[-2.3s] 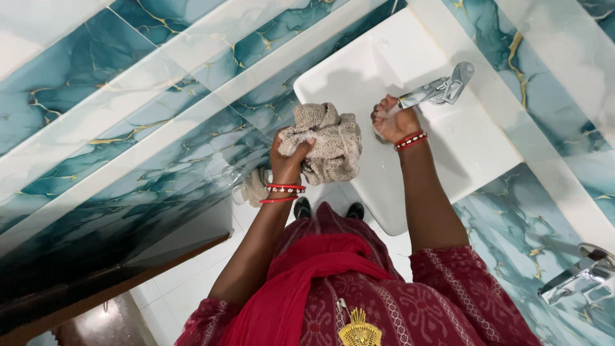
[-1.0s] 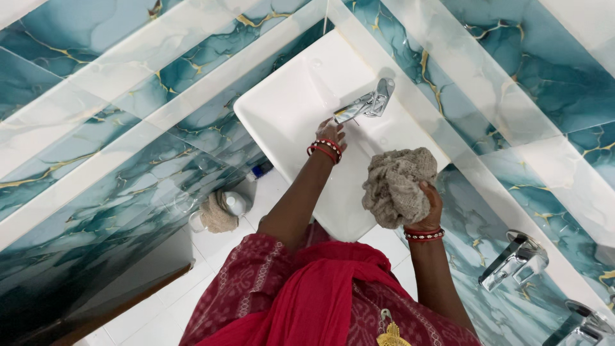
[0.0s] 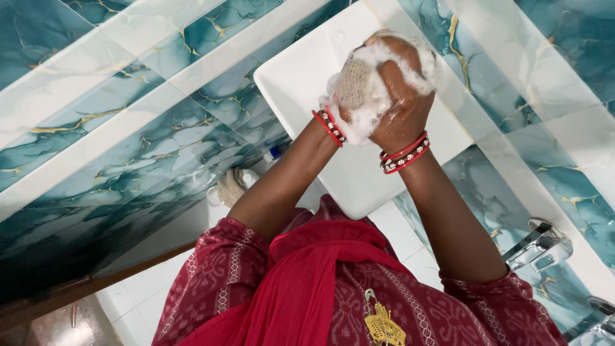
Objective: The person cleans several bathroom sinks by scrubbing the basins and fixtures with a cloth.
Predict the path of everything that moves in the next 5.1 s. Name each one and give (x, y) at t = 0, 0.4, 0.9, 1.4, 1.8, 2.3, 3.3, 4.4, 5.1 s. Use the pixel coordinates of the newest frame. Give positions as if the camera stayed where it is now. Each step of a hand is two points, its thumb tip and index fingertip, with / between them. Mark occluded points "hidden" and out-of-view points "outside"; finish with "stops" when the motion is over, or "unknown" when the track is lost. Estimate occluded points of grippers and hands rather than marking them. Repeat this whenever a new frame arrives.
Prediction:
beige knitted cloth: (367, 85) (366, 82) (329, 94) (305, 100) (301, 99) (302, 96) (351, 109) (352, 150) (342, 139)
left hand: (370, 47)/(402, 45) (366, 57)/(392, 51) (321, 63)/(344, 55) (288, 74)/(313, 66) (282, 76)/(309, 67) (282, 77)/(311, 68) (328, 94)/(322, 90) (337, 155)/(332, 129) (306, 156)/(294, 127)
right hand: (335, 91)/(381, 50) (343, 73)/(382, 44) (375, 67)/(378, 31) (385, 90)/(392, 62) (390, 89)/(395, 58) (373, 78)/(397, 60) (374, 127)/(385, 112) (399, 166)/(403, 160) (333, 161)/(341, 131)

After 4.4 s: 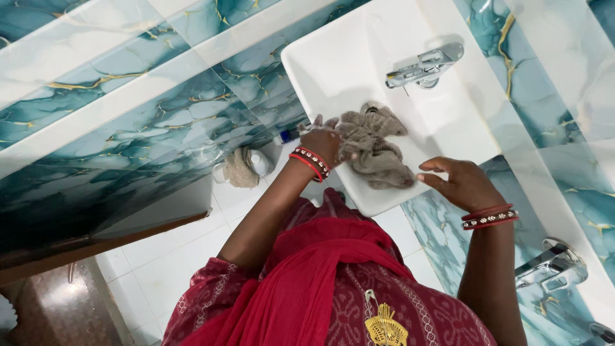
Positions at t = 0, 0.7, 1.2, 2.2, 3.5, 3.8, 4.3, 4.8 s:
beige knitted cloth: (373, 146) (361, 133) (356, 134) (357, 82) (367, 111) (345, 93) (383, 17) (394, 37)
left hand: (357, 150)/(355, 122) (322, 147)/(312, 115) (302, 136)/(314, 118) (323, 66)/(332, 52) (329, 70)/(334, 55) (333, 66)/(336, 39) (333, 66)/(329, 27) (333, 62)/(333, 29)
right hand: (421, 168)/(425, 163) (349, 154)/(360, 125) (344, 153)/(349, 131) (335, 88)/(363, 64) (352, 105)/(392, 112) (339, 82)/(360, 61) (364, 16)/outside (383, 23)/(417, 14)

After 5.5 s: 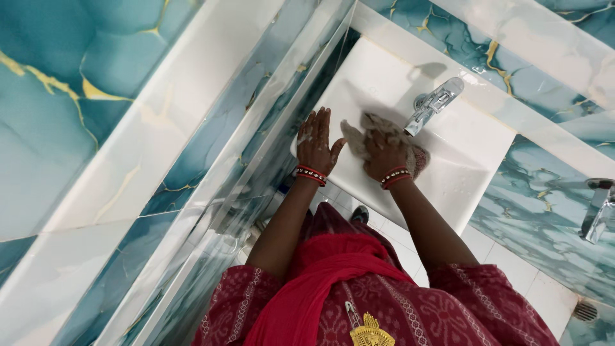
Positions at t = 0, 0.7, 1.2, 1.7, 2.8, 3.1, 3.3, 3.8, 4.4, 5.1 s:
beige knitted cloth: (384, 144) (503, 137) (456, 120) (480, 138) (455, 218) (445, 195) (412, 178) (390, 174) (451, 227) (418, 229)
left hand: (346, 139)/(327, 109) (349, 136)/(330, 108) (347, 138)/(331, 113) (347, 137)/(330, 114) (346, 140)/(330, 116) (346, 138)/(330, 114) (344, 137)/(329, 115) (341, 134)/(326, 113) (294, 305)/(290, 304) outside
right hand: (367, 164)/(368, 138) (518, 131)/(525, 101) (454, 107)/(462, 99) (472, 146)/(484, 122) (447, 223)/(477, 199) (416, 191)/(423, 167) (383, 178)/(384, 152) (365, 186)/(362, 171) (423, 249)/(407, 227) (399, 233)/(376, 214)

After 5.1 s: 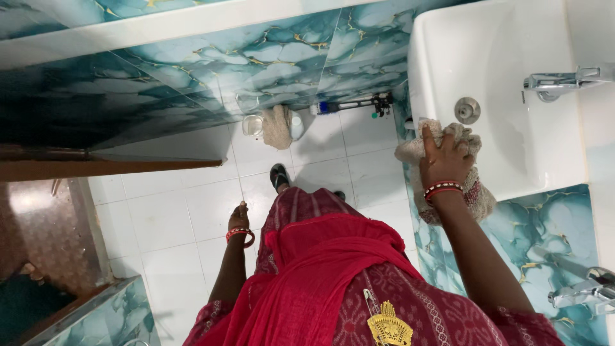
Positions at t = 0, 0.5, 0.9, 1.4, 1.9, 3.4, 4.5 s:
beige knitted cloth: (447, 168) (423, 73) (438, 59) (414, 113) (479, 236) (465, 91) (473, 56)
left hand: (243, 198)/(244, 204) (202, 194)/(209, 200) (188, 220)/(196, 227) (211, 232)/(215, 234) (261, 255)/(263, 260) (401, 79)/(401, 59) (412, 56)/(420, 20)
right hand: (428, 160)/(427, 129) (415, 72)/(413, 38) (409, 52)/(412, 27) (388, 138)/(388, 123) (460, 280)/(458, 271) (468, 113)/(483, 109) (441, 42)/(441, 23)

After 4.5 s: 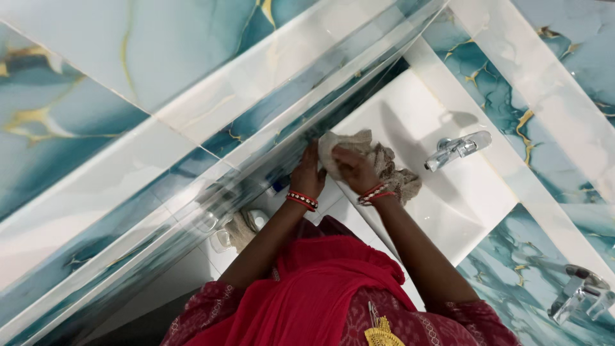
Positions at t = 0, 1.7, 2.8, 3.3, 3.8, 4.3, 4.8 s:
beige knitted cloth: (373, 165) (379, 156) (404, 197) (517, 196) (448, 188) (404, 207) (409, 203)
left hand: (325, 172)/(315, 144) (328, 171)/(312, 142) (345, 146)/(350, 120) stops
right hand: (341, 163)/(333, 150) (395, 162)/(411, 145) (399, 197)/(408, 176) (537, 210)/(556, 187) (427, 199)/(460, 175) (424, 213)/(426, 215) (403, 224)/(421, 199)

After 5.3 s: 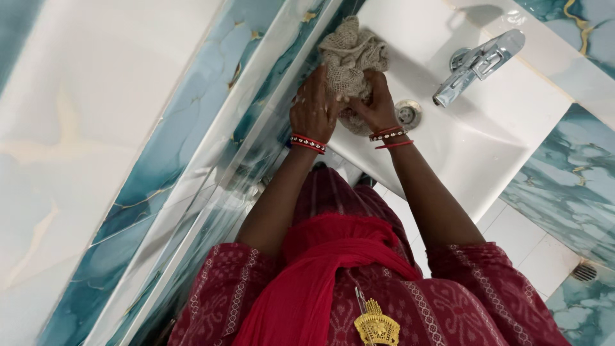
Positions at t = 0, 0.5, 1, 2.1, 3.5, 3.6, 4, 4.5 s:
beige knitted cloth: (352, 65) (455, 167) (346, 78) (373, 101) (374, 54) (380, 67) (476, 133) (494, 119)
left hand: (336, 93)/(321, 63) (350, 98)/(329, 62) (341, 98)/(322, 61) (342, 93)/(330, 71) (335, 95)/(327, 69) (337, 90)/(328, 66) stops
right hand: (347, 103)/(365, 72) (460, 197)/(470, 177) (341, 119)/(359, 88) (378, 107)/(377, 94) (395, 71)/(374, 51) (411, 84)/(405, 54) (505, 146)/(534, 122) (533, 131)/(554, 105)

